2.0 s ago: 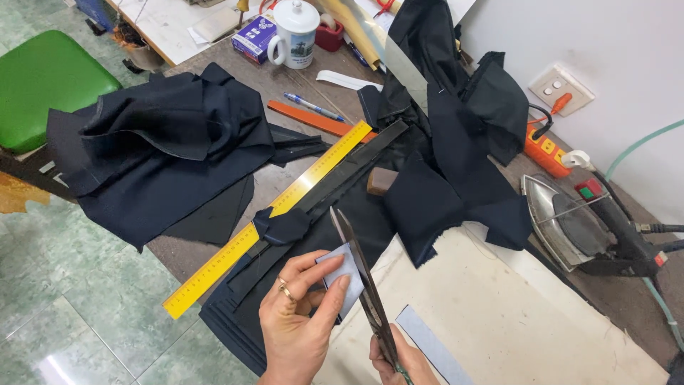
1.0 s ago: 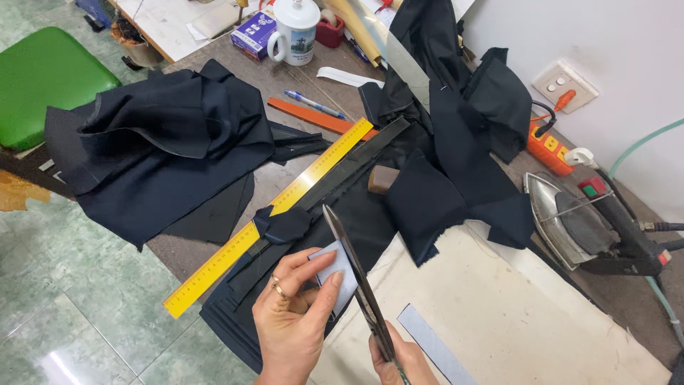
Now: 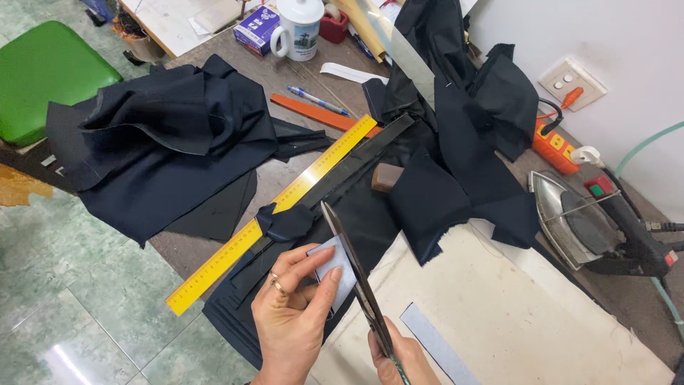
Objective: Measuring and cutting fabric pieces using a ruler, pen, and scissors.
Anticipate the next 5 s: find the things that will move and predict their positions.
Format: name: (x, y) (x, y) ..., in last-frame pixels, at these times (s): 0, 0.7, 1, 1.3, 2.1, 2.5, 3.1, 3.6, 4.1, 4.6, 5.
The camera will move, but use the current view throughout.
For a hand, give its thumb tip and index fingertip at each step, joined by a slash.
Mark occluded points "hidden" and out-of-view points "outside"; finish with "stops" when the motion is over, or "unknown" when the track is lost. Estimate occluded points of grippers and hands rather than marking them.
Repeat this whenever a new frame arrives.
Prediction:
green-handled tailor scissors: (369, 299) (393, 303) (508, 357) outside outside stops
light blue fabric strip: (336, 268) (337, 262) (351, 258) (504, 343) (468, 336) (461, 335) stops
left hand: (336, 274)/(329, 253) (332, 272)/(329, 252) (340, 257)/(337, 231) (485, 329)/(493, 335) (427, 308)/(422, 300) (418, 300)/(407, 300) (415, 299)/(408, 302) (411, 299)/(404, 299) (412, 301)/(404, 298) (417, 299)/(418, 296) (424, 343)/(439, 341)
right hand: (385, 354)/(381, 353) (387, 335)/(393, 339) (481, 375)/(502, 377) outside (492, 370)/(486, 373) (480, 371)/outside (480, 372)/outside (478, 372)/outside (477, 372)/outside (478, 375)/outside outside/(473, 379)

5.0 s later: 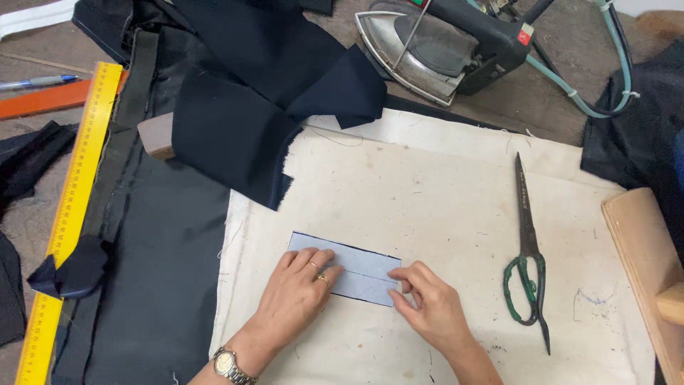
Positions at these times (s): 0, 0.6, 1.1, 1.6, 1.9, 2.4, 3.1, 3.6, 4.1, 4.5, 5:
blue ballpoint pen: (35, 82) (35, 82) (35, 82) (35, 82) (58, 86) (42, 63) (266, 286) (314, 292) (294, 260) (250, 266) (254, 307)
long yellow ruler: (67, 225) (67, 225) (67, 225) (67, 225) (67, 225) (67, 225) (67, 225) (67, 225) (67, 225) (67, 225) (66, 211)
small navy fabric scrap: (69, 271) (69, 271) (69, 271) (69, 271) (69, 271) (69, 271) (69, 271) (113, 242) outside outside outside
left hand: (324, 277)/(339, 266) (334, 299)/(345, 288) (236, 247)/(235, 235) (50, 142)/(50, 130) (36, 96)/(46, 85) (59, 94)/(43, 75) (146, 285)/(142, 259) (101, 272)/(99, 262) outside outside (74, 219)/(72, 221)
right hand: (392, 293)/(389, 278) (392, 291)/(389, 279) (402, 279)/(399, 277) (377, 254)/(373, 257) (373, 250)/(371, 254) (267, 222)/(264, 197) (277, 315)/(256, 308) (334, 328)/(315, 320) (302, 296)/(291, 284) (246, 308)/(241, 291) (241, 315)/(235, 309)

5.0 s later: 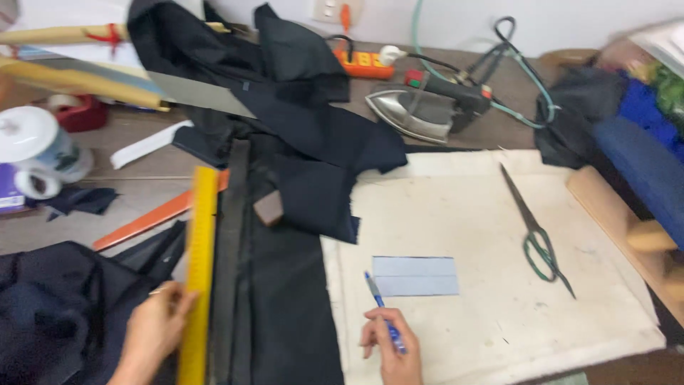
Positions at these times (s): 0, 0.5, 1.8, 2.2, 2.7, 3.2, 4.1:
blue ballpoint pen: (384, 311) (396, 341) (493, 311) (447, 291) (515, 289) (504, 282) (497, 281)
long yellow ruler: (198, 289) (226, 310) (431, 230) (348, 269) (310, 273) (315, 262) (298, 261)
left hand: (195, 298)/(189, 300) (252, 329)/(240, 331) (124, 200)/(125, 195) (315, 266)/(323, 244) (350, 271)/(348, 261) (352, 266)/(347, 255) (353, 265)/(348, 258)
right hand: (377, 320)/(367, 319) (360, 384)/(364, 346) (480, 309)/(476, 322) (430, 311)/(427, 310) (513, 302)/(506, 284) (493, 280)/(490, 276) (486, 281)/(482, 272)

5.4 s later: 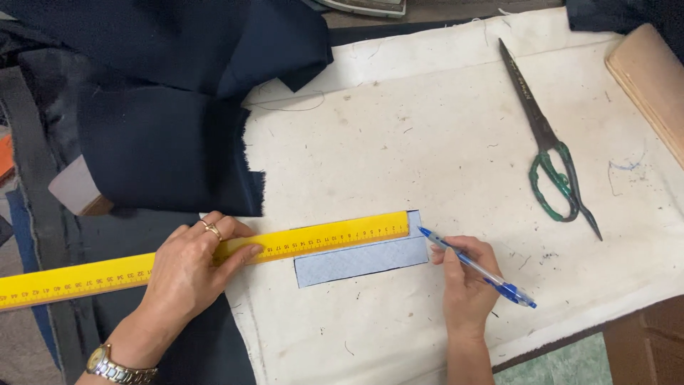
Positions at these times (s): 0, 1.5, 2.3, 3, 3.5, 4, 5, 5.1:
long yellow ruler: (144, 269) (221, 253) stops
left hand: (254, 248)/(248, 241) (248, 251)/(242, 242) (244, 253)/(238, 244) (243, 253)/(236, 244) (241, 254)/(236, 243) (239, 255)/(235, 243) (243, 252)/(238, 244) (244, 252)/(238, 242)
right hand: (452, 248)/(451, 242) (435, 252)/(436, 245) (435, 252)/(435, 244) (435, 254)/(435, 244) (435, 254)/(435, 244) (435, 253)/(436, 244) (444, 252)/(443, 245) (451, 253)/(449, 246)

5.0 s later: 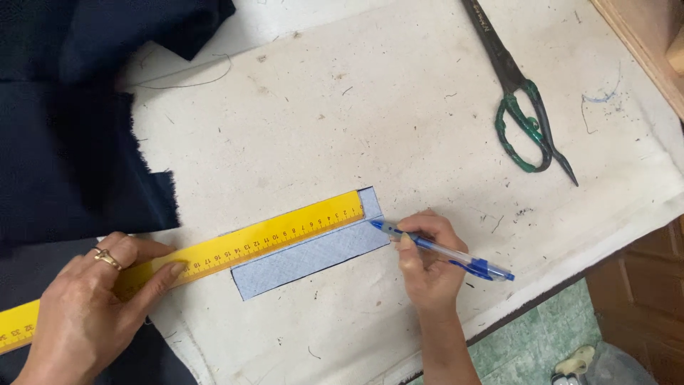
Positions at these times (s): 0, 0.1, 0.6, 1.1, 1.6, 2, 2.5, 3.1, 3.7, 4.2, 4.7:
blue ballpoint pen: (441, 250) (447, 253) (334, 316) (317, 307) (317, 303) (318, 302) (318, 302) (318, 301) (319, 301) (398, 291) (324, 281)
long yellow ruler: (144, 275) (143, 277) (40, 320) (32, 322) (32, 322) (33, 322) (35, 320) (34, 320) (34, 321) (11, 356) (278, 362)
left hand: (173, 270)/(166, 261) (174, 271)/(166, 260) (181, 267)/(172, 261) (181, 264)/(171, 260) (181, 264)/(169, 263) (182, 264)/(169, 261) (182, 266)/(170, 261) (182, 264)/(169, 261) (181, 267)/(170, 260) (173, 284)/(169, 272) (298, 368)/(279, 312)
right hand: (403, 235)/(402, 227) (411, 235)/(409, 226) (299, 301)/(300, 285) (286, 295)/(287, 277) (283, 290)/(288, 274) (284, 287)/(289, 272) (285, 290)/(287, 275) (285, 289)/(288, 273) (286, 290)/(289, 273) (385, 267)/(377, 246) (289, 273)/(285, 270)

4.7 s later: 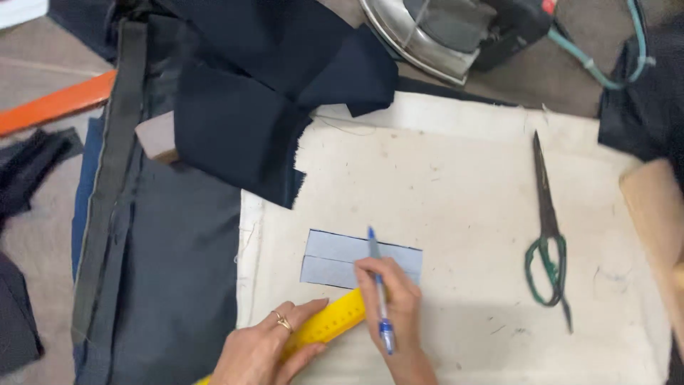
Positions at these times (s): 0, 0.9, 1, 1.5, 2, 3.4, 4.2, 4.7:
blue ballpoint pen: (381, 290) (400, 270) (393, 269) (384, 274) (382, 276) (366, 285) (365, 287) (365, 291)
long yellow ruler: (310, 334) (308, 280) (309, 278) stops
left hand: (323, 346)/(326, 299) (310, 312)/(290, 282) (311, 312)/(290, 282) (311, 312)/(290, 282) stops
right hand: (359, 272)/(357, 269) (379, 265)/(372, 258) (375, 266)/(367, 256) (366, 271)/(358, 259) (363, 272)/(355, 264) (350, 281)/(342, 273) (349, 282)/(339, 278) (350, 285)/(340, 281)

